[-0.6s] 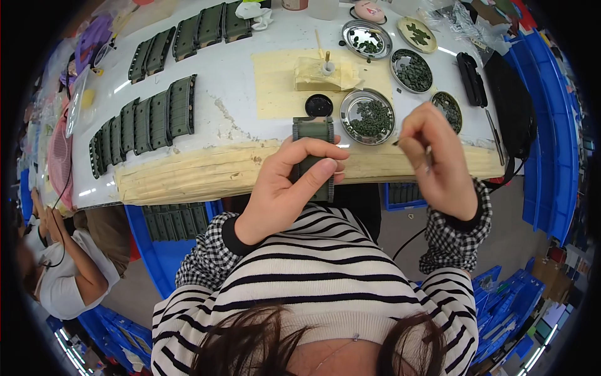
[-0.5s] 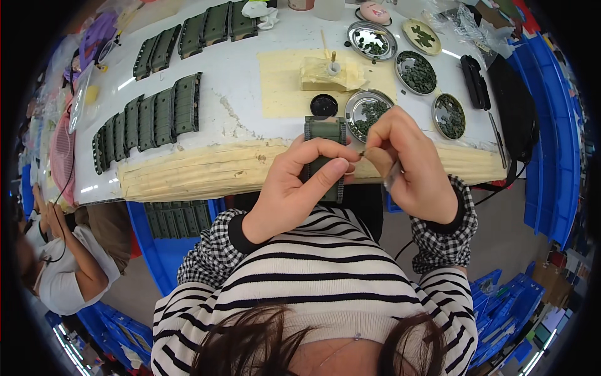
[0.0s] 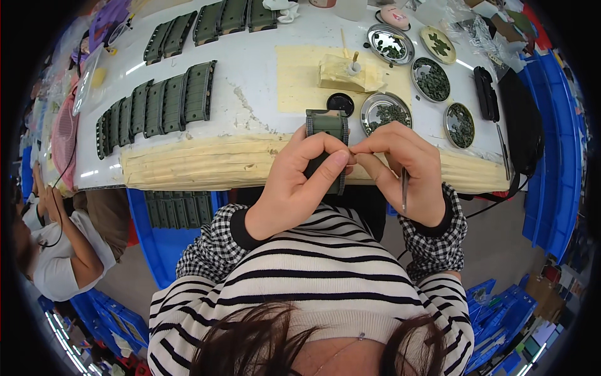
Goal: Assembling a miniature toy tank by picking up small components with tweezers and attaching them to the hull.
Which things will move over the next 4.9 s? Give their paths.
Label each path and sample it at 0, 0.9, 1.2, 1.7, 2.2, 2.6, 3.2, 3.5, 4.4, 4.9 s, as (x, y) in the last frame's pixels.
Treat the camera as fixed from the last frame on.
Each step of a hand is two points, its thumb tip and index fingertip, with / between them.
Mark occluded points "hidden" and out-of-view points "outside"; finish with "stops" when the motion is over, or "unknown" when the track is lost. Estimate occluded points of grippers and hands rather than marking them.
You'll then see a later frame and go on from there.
green camouflage toy tank hull: (326, 150) (336, 162) (338, 162) (332, 152) (334, 155) (331, 154) (303, 149) (302, 157) (307, 166) (301, 133)
metal tweezers: (405, 186) (366, 196) (370, 201) (395, 187) (391, 178) (375, 200) (401, 94) (377, 77) (427, 126) (380, 92)
thin wooden glue applicator stick: (355, 59) (355, 59) (355, 59) (355, 59) (355, 59) (355, 59) (355, 59) (354, 66) (348, 101) (345, 105)
tiny green tank component: (351, 152) (342, 134) (343, 138) (345, 130) (338, 135) (334, 135) hidden hidden hidden hidden
left hand: (343, 160)/(347, 159) (334, 178)/(337, 108) (334, 179)/(338, 111) (328, 168)/(328, 100) (326, 174)/(333, 107) (322, 172)/(329, 104) (296, 120)/(317, 101) (283, 118)/(325, 108) (295, 126)/(342, 115) (291, 129)/(291, 85)
right hand: (363, 157)/(365, 145) (364, 153)/(357, 129) (361, 158)/(353, 132) (357, 147)/(357, 128) (349, 149)/(349, 133) (344, 146)/(346, 131) (379, 68)/(380, 56) (368, 66)/(365, 53) (377, 84)/(368, 84) (375, 61)/(382, 59)

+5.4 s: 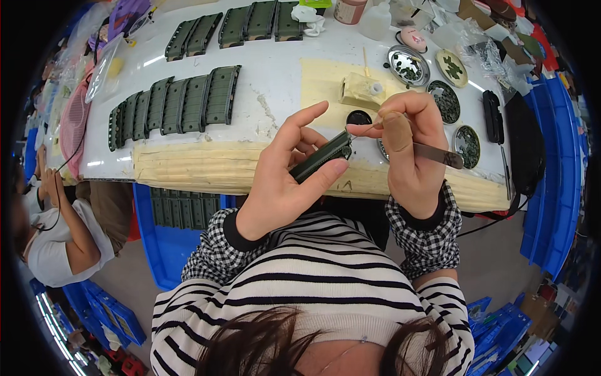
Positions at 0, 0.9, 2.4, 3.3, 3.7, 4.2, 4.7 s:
metal tweezers: (432, 153) (395, 108) (403, 190) (432, 181) (400, 190) (400, 195) (400, 196)
thin wooden glue applicator stick: (367, 129) hidden (376, 80) stops
left hand: (341, 166)/(325, 107) (338, 162)/(316, 106) (334, 167)/(329, 156) (292, 143)/(322, 127) (288, 147)/(327, 141) (291, 145)/(326, 153) (294, 145)/(327, 152)
right hand: (389, 117)/(382, 110) (388, 82)/(392, 76) (357, 152)/(353, 136) (391, 142)/(392, 133) (348, 172)/(357, 128) (346, 175)/(353, 133) (346, 173)/(353, 131)

